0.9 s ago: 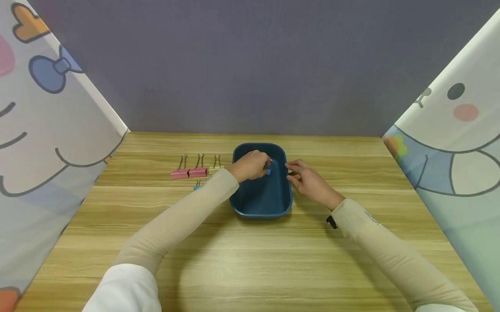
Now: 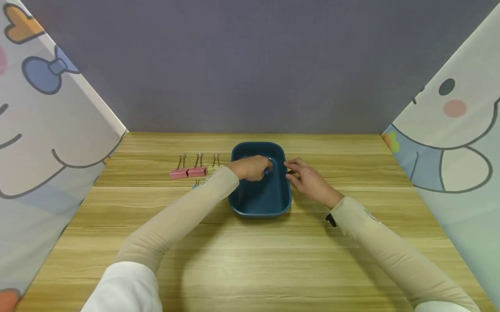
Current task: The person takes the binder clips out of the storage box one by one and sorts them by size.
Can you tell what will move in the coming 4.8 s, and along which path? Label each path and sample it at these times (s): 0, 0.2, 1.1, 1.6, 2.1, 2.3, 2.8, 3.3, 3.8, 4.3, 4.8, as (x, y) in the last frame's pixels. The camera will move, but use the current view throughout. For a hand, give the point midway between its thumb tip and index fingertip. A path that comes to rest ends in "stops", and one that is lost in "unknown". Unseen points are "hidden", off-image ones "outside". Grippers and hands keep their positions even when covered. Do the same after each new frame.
small dark blue binder clip: (266, 172) (265, 172) (260, 175) hidden hidden hidden (262, 175) (243, 168) (213, 170) (184, 179) (183, 188)
left hand: (268, 174) (268, 176) (259, 180) (259, 183) (259, 184) (259, 184) (260, 178) (240, 170) (209, 171) (179, 180) (178, 191)

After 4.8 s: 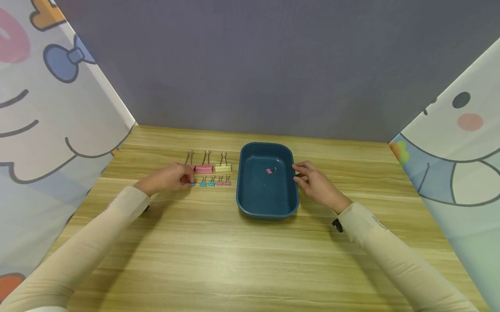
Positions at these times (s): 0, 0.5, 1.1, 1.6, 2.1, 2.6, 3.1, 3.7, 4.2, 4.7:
left hand: (186, 187) (187, 187) (194, 174) (211, 162) (232, 159) (254, 159) (268, 164) (273, 168) (272, 173) (267, 174)

